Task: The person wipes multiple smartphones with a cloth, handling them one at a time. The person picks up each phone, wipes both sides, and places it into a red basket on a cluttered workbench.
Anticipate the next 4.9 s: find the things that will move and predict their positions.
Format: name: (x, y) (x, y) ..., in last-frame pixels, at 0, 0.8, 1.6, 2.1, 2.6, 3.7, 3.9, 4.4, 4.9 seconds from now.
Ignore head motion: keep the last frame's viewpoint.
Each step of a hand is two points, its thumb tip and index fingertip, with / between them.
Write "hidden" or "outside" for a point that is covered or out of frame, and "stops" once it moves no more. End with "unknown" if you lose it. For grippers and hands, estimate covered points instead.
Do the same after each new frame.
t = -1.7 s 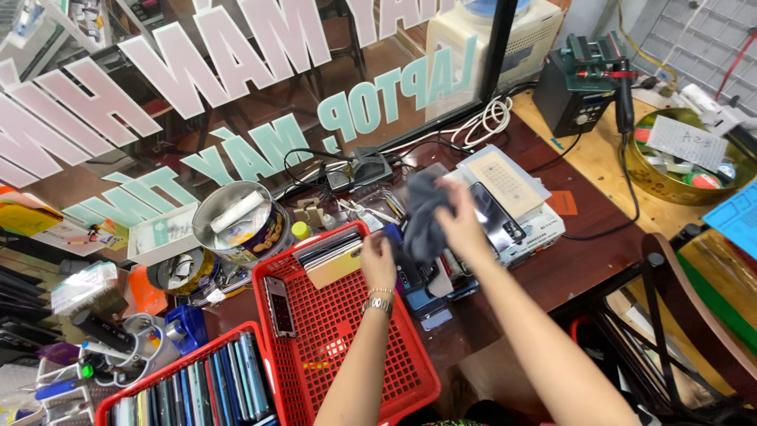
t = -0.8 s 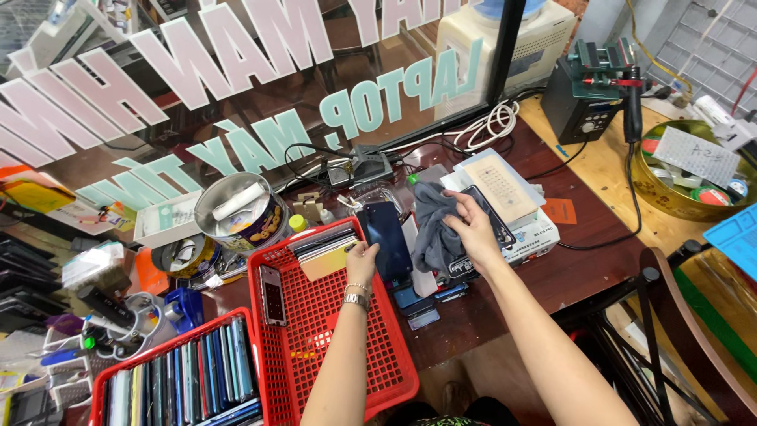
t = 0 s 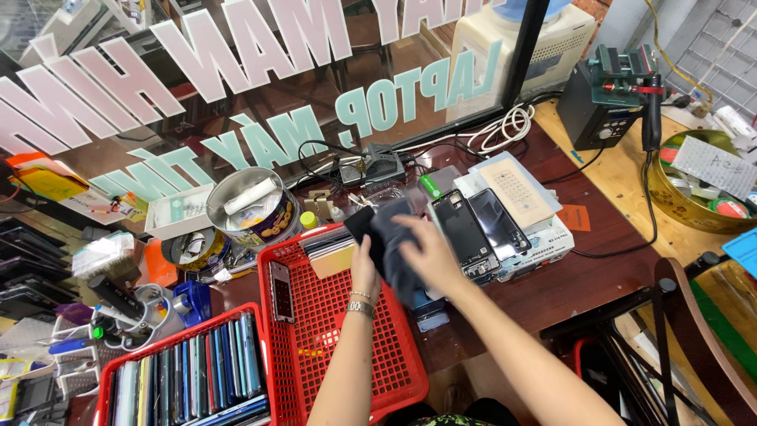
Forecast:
gray cleaning cloth: (397, 243) (378, 243) (405, 243) (414, 251) (414, 251) (436, 217) (479, 216) (467, 233) (419, 240)
dark teal-black phone: (367, 231) (353, 229) (322, 273) (332, 268) (329, 259) (342, 259) stops
glossy navy phone: hidden hidden hidden hidden hidden (404, 249) (417, 239) (421, 239) (389, 224)
left hand: (367, 238)/(368, 230) (357, 234)/(371, 225) (309, 281)/(299, 277) (307, 283)/(305, 281) (308, 270)/(302, 268) (389, 230)/(388, 233) (427, 240)/(414, 235) (434, 248)/(416, 239) (392, 234)/(389, 223)
right hand: (404, 245)/(400, 218) (384, 245)/(376, 217) (390, 284)/(387, 248) (357, 249)/(353, 248) (354, 241)/(349, 236) (450, 223)/(455, 203) (488, 212)/(495, 196) (475, 232)/(478, 215) (432, 248)/(428, 219)

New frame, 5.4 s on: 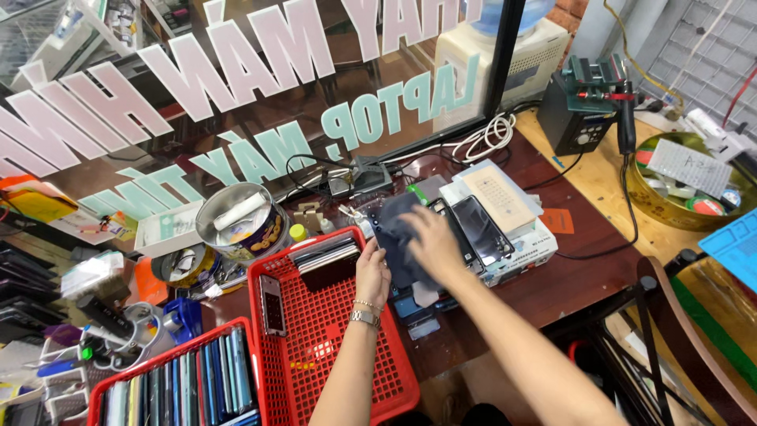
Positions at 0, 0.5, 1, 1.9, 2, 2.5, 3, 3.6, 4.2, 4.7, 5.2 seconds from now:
gray cleaning cloth: (401, 237) (490, 197) (510, 199) (510, 199) (510, 199) (510, 199) (510, 199) (500, 195) (457, 177) (408, 195) (490, 176)
glossy navy phone: (378, 230) (442, 225) (416, 221) (319, 274) (319, 273) (332, 268) stops
matte black phone back cover: (450, 225) (450, 225) (450, 225) (450, 225) (450, 225) (450, 225) (465, 202) (445, 207) (431, 211) (416, 235) (413, 204)
left hand: (385, 245)/(385, 229) (432, 227)/(432, 210) (405, 226)/(405, 217) (321, 299)/(302, 280) (321, 299)/(302, 283) (340, 248)/(332, 237) (435, 218)/(438, 214) (428, 205)/(434, 192) (413, 212)/(419, 198) (398, 209)/(404, 195) (392, 212)/(398, 194)
right hand: (409, 244)/(401, 217) (493, 192)/(498, 169) (431, 222)/(430, 207) (335, 263)/(329, 257) (335, 264)/(329, 257) (370, 216)/(371, 207) (482, 214)/(484, 209) (509, 198)/(512, 179) (455, 183)/(470, 157) (429, 231)/(423, 199) (476, 201)/(487, 172)

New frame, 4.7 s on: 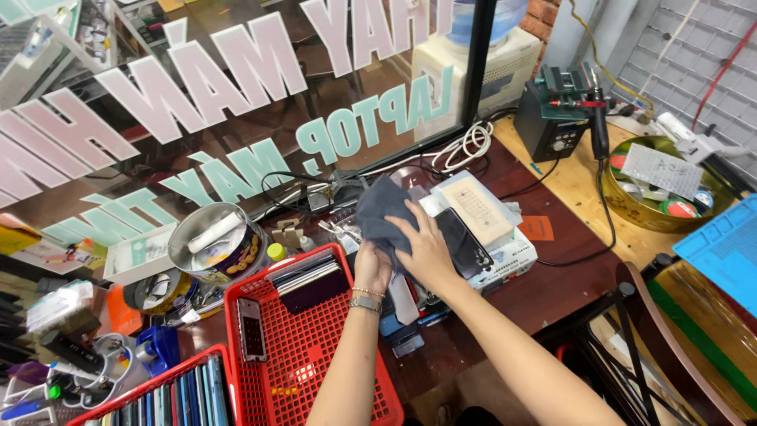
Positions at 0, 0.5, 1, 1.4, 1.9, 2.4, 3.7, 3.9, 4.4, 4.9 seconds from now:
gray cleaning cloth: (384, 215) (467, 192) (470, 205) stops
matte black phone back cover: (394, 257) (388, 227) (367, 240) (359, 246) (354, 250) (330, 259) (266, 315) stops
left hand: (374, 231)/(380, 215) (367, 236)/(372, 217) (345, 245)/(353, 230) (335, 251)/(344, 238) (331, 256)/(341, 245) (300, 266)/(300, 250) (243, 334)/(241, 322) (238, 333)/(236, 322) (246, 312)/(247, 300) (370, 252)/(372, 245)
right hand: (406, 254)/(398, 221) (452, 219)/(462, 189) (390, 243)/(390, 245) (379, 248)/(377, 251) (373, 247)/(373, 250) (350, 273)/(351, 272) (255, 347)/(276, 319) (257, 343)/(274, 316) (261, 323)/(264, 308) (411, 224)/(413, 209)

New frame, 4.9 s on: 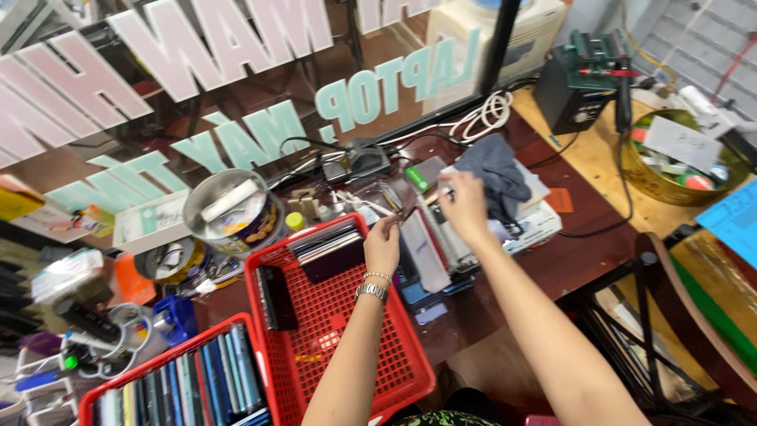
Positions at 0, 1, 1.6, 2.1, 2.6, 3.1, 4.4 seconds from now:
gray cleaning cloth: (494, 173) (488, 174) (446, 188) (411, 216) (380, 200) (398, 212) (468, 202)
silver phone frame: (447, 232) (425, 206) (402, 234) (380, 225) (379, 248) (369, 230) (360, 263)
left hand: (395, 224)/(395, 218) (437, 216)/(424, 207) (384, 226)/(391, 215) (375, 224)/(364, 215) (353, 231)/(377, 224) (338, 230)/(361, 214) (355, 264)/(350, 257)
right hand: (440, 194)/(441, 178) (511, 174)/(516, 164) (442, 189)/(451, 180) (399, 208)/(393, 206) (378, 230)/(383, 216) (410, 226)/(403, 202) (378, 259)/(371, 251)

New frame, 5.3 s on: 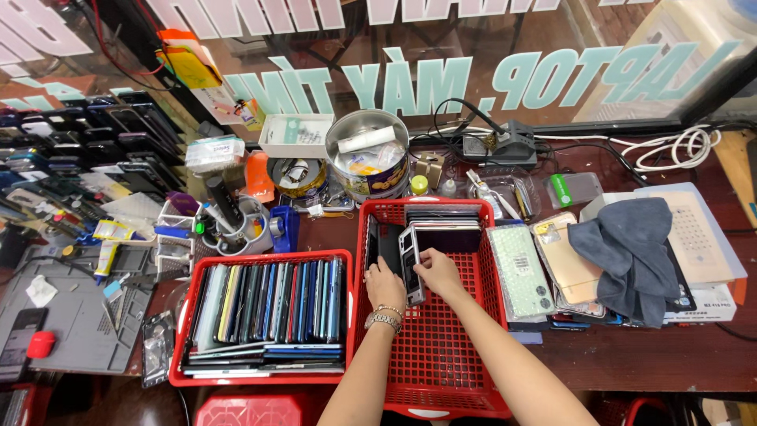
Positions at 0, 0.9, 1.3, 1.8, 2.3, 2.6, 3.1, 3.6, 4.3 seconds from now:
gray cleaning cloth: (628, 256) (628, 256) (628, 256) (628, 256) (628, 256) (628, 256) (652, 247) (656, 271) (608, 245)
matte black phone back cover: (388, 246) (360, 211) (350, 206) (367, 167) (367, 159) stops
silver phone frame: (410, 263) (389, 246) (371, 265) (373, 246) stops
gold phone: (564, 258) (564, 258) (564, 258) (564, 258) (564, 258) (563, 257) (560, 255) (568, 251) (593, 212)
left hand: (395, 276)/(378, 257) (350, 226)/(355, 221) (337, 220)/(342, 216) (342, 184)/(343, 179) (377, 192)/(385, 196) (470, 213)/(478, 217) (550, 253)/(528, 238) (574, 266)/(522, 235) (581, 243)/(590, 226)
right hand: (415, 266)/(420, 257) (384, 246)/(395, 241) (367, 240)/(375, 229) (376, 181)/(375, 179) (408, 182)/(401, 185) (531, 205)/(546, 186) (679, 249)/(695, 237) (697, 278)/(689, 265) (624, 274)/(633, 245)

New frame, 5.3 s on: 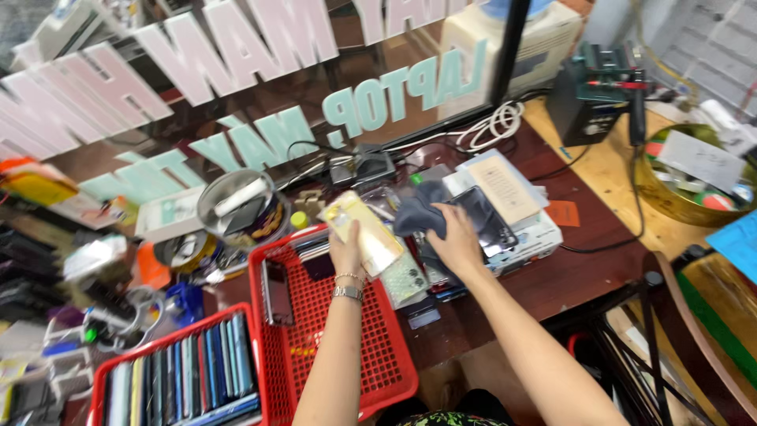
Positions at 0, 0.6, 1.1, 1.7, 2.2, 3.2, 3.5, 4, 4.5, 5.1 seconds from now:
gray cleaning cloth: (421, 213) (439, 238) (439, 238) (439, 238) (420, 229) (416, 255) stops
gold phone: (363, 233) (336, 277) (312, 270) (313, 263) (315, 272) (315, 272) (315, 272) (315, 272) hidden hidden
pale green phone: (402, 279) (402, 279) (402, 279) (402, 279) (402, 279) (384, 270) (376, 277) (363, 250) (351, 251) (389, 233)
clear bubble wrap sleeve: (402, 279) (402, 279) (402, 279) (402, 279) (402, 279) (384, 270) (376, 277) (361, 250) (338, 257) (326, 258)
left hand: (355, 223)/(346, 219) (348, 292)/(337, 286) (305, 284)/(299, 277) (304, 273)/(294, 263) (387, 257)/(361, 253) (383, 261)/(385, 250) (380, 272)/(382, 261) (314, 256)/(327, 259) (290, 257)/(303, 273) (302, 265)/(310, 273)
right hand: (429, 234)/(435, 205) (353, 267)/(345, 260) (347, 259)/(341, 254) (344, 248)/(338, 239) (418, 252)/(428, 207) (389, 226)/(387, 222) (391, 252)/(389, 243) (397, 230)/(396, 229) (397, 231)/(397, 230) (424, 212)/(419, 210)

